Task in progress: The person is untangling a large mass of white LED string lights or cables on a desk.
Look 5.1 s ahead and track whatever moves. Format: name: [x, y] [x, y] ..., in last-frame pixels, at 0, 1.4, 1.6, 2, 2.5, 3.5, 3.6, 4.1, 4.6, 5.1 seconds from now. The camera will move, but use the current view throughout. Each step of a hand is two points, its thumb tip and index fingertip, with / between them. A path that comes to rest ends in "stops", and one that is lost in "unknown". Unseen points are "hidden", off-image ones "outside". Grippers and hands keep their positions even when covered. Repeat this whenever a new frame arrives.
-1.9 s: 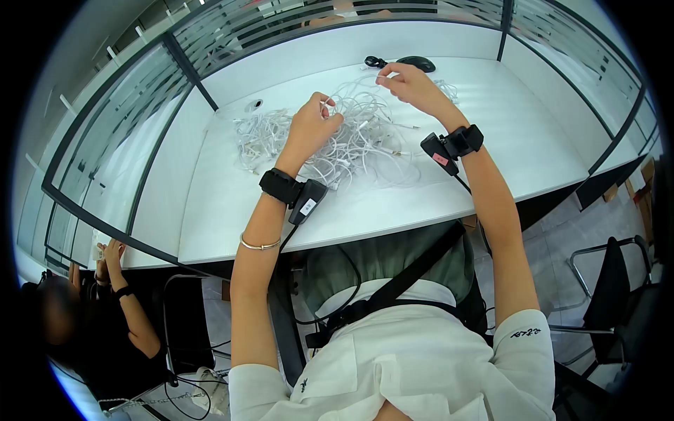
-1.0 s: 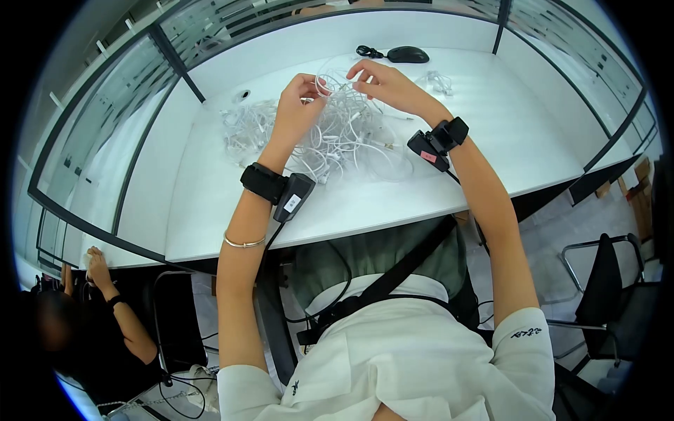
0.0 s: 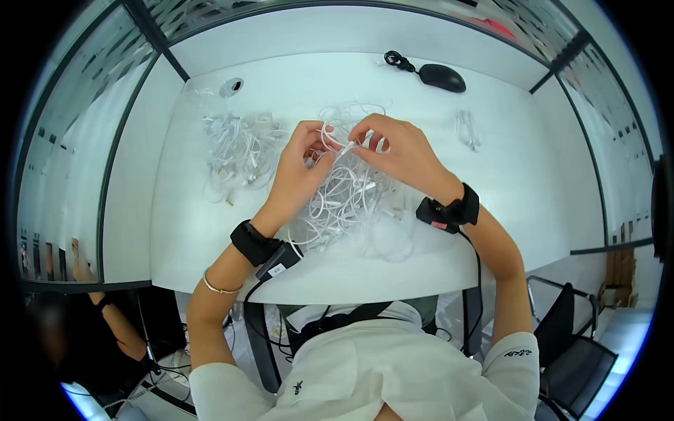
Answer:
large tangled bunch of white cables: [345, 187] [350, 193] [350, 191] [347, 193] [345, 187] [343, 195] [342, 195] [345, 189] [344, 196] [351, 200]
left hand: [332, 156]/[329, 127] [331, 169]/[338, 156] [331, 169]/[337, 157] [328, 162]/[335, 152] [328, 156]/[331, 157] [326, 143]/[331, 153] [326, 145]/[330, 154] [329, 147]/[319, 131] [328, 157]/[330, 145] [337, 179]/[339, 174]
right hand: [359, 151]/[358, 139] [365, 153]/[357, 146] [367, 152]/[358, 148] [369, 156]/[352, 151] [366, 154]/[353, 144] [379, 189]/[367, 182] [379, 184]/[367, 178] [398, 148]/[384, 143] [382, 188]/[359, 174] [386, 178]/[366, 158]

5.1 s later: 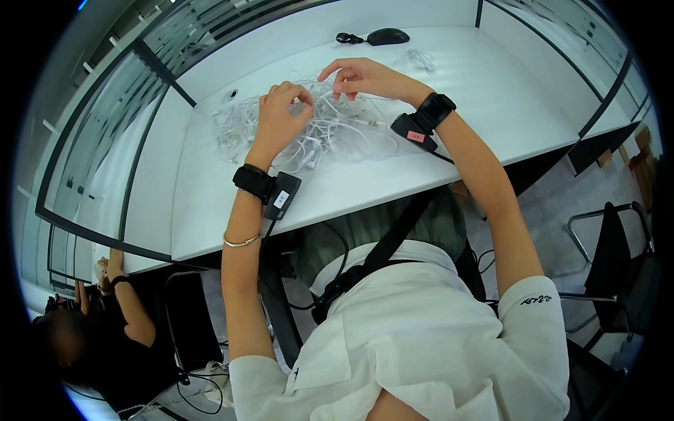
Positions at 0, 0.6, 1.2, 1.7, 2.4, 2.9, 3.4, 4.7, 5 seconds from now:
large tangled bunch of white cables: [322, 122] [323, 123] [318, 129] [320, 125] [319, 124] [312, 126] [308, 122] [316, 116] [323, 112]
left hand: [307, 109]/[308, 106] [317, 111]/[313, 107] [317, 111]/[313, 104] [313, 107]/[306, 107] [317, 111]/[312, 106] [288, 80]/[289, 86] [252, 69]/[267, 82] [302, 98]/[300, 92] [307, 102]/[304, 93]
right hand: [338, 89]/[320, 82] [333, 87]/[327, 86] [328, 97]/[317, 95] [335, 92]/[342, 99] [334, 104]/[333, 105] [332, 104]/[330, 107] [317, 119]/[310, 111] [321, 88]/[324, 89] [327, 76]/[337, 78]

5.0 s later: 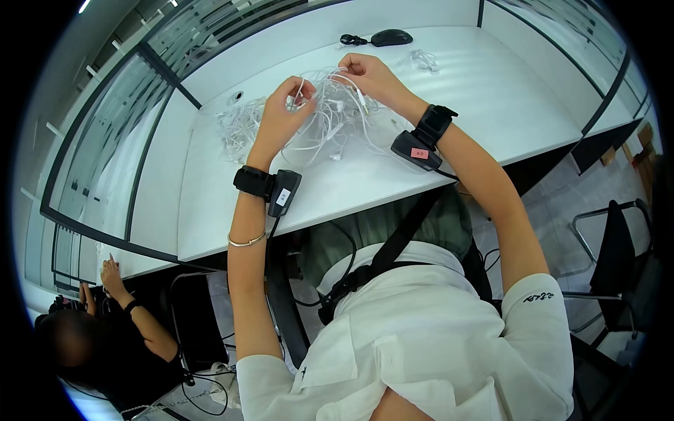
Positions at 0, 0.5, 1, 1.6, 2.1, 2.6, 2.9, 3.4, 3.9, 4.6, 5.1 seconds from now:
large tangled bunch of white cables: [329, 112] [336, 105] [339, 90] [339, 74] [365, 93] [343, 90] [323, 57] [330, 108] stops
left hand: [313, 103]/[309, 94] [315, 101]/[306, 89] [294, 86]/[284, 75] [250, 85]/[235, 78] [329, 118]/[337, 96] [315, 103]/[314, 78] [284, 76]/[276, 61] [297, 65]/[278, 21] [350, 94]/[381, 74] [310, 67]/[346, 57] [314, 70]/[347, 61]
right hand: [332, 77]/[342, 79] [362, 37]/[348, 58] [402, 21]/[382, 20] [430, 8]/[419, 3] [401, 43]/[395, 29] [347, 79]/[346, 63] [337, 39]/[343, 26] [318, 28]/[299, 6] [325, 100]/[289, 102] [312, 71]/[284, 86] [320, 69]/[291, 73]

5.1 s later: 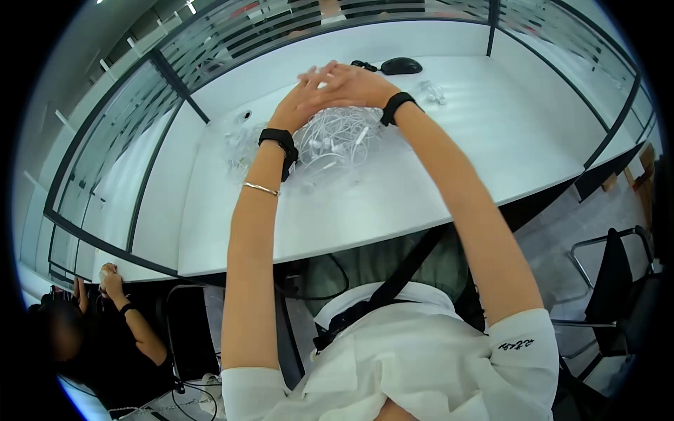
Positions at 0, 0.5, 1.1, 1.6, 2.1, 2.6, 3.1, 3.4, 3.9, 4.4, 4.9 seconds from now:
large tangled bunch of white cables: [337, 136] [347, 136] [335, 136] [337, 138] [338, 136] [338, 143] [334, 149] [335, 145] stops
left hand: [324, 98]/[357, 91] [345, 133]/[343, 112] [312, 118]/[313, 115] [309, 125]/[318, 104] [307, 124]/[315, 101] [319, 121]/[320, 104] [315, 133]/[312, 127] [317, 143]/[319, 122] [314, 136]/[319, 117] [304, 124]/[309, 103] [315, 130]/[318, 101]
right hand: [330, 97]/[301, 100] [361, 133]/[354, 122] [375, 105]/[380, 109] [361, 130]/[366, 129] [368, 114]/[364, 109] [341, 118]/[337, 107] [353, 120]/[348, 117] [345, 109]/[340, 108] [337, 121]/[328, 113] [339, 129]/[332, 124] [332, 124]/[327, 105]

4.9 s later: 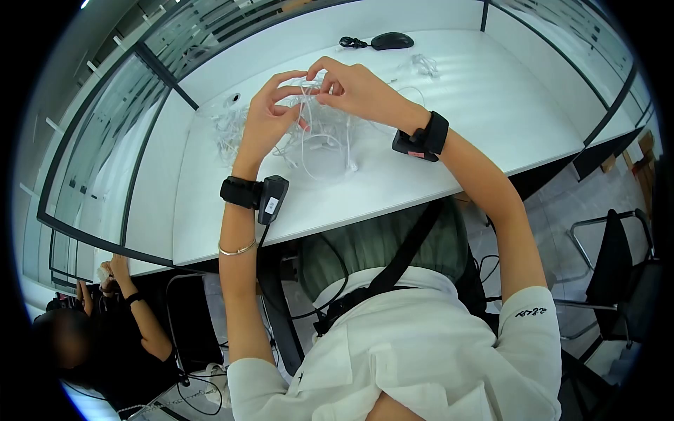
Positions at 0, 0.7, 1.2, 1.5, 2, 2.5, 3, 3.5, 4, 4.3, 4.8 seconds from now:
large tangled bunch of white cables: [322, 118] [320, 127] [318, 120] [318, 130] [320, 130] [324, 126] [320, 121] [321, 122] [311, 121] [301, 124] [308, 121]
left hand: [301, 106]/[304, 75] [302, 98]/[296, 86] [275, 80]/[275, 80] [285, 84]/[287, 82] [291, 94]/[293, 78] [309, 110]/[301, 103] [298, 106]/[297, 95] [298, 104]/[294, 92] [280, 98]/[276, 82] [263, 100]/[259, 85] [264, 105]/[264, 87]
right hand: [319, 99]/[313, 80] [325, 101]/[312, 94] [333, 101]/[321, 103] [317, 112]/[308, 98] [311, 104]/[306, 102] [325, 74]/[314, 77] [320, 76]/[314, 89] [312, 92]/[302, 87] [317, 104]/[309, 95] [337, 125]/[312, 102] [351, 118]/[331, 104]

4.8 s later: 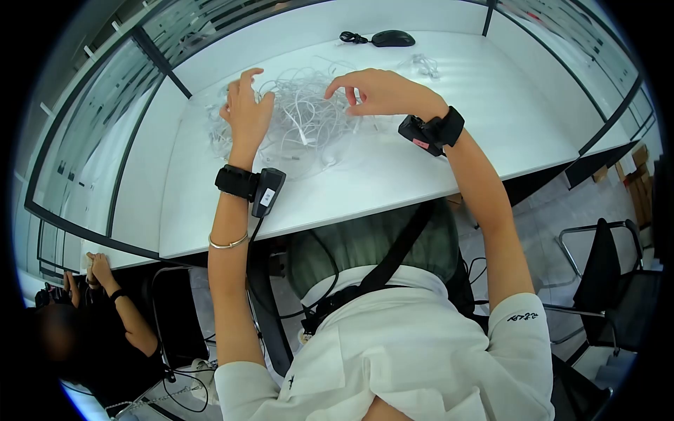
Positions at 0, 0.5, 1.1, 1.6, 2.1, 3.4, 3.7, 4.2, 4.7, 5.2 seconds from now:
large tangled bunch of white cables: [305, 114] [320, 114] [321, 101] [312, 106] [311, 107] [336, 89] [328, 108] [320, 124] stops
left hand: [260, 95]/[262, 76] [319, 110]/[318, 82] [270, 94]/[285, 85] [250, 87]/[260, 70] [234, 87]/[244, 70] [217, 75]/[228, 69] [249, 70]/[264, 68] [242, 68]/[256, 69] [229, 75]/[242, 74] [251, 73]/[269, 73]
right hand: [350, 113]/[330, 97] [332, 72]/[338, 67] [351, 41]/[351, 41] [361, 58]/[345, 53] [353, 102]/[351, 101] [401, 31]/[404, 42] [365, 49]/[371, 44] [299, 98]/[297, 90] [305, 108]/[312, 94] [307, 94]/[313, 81]

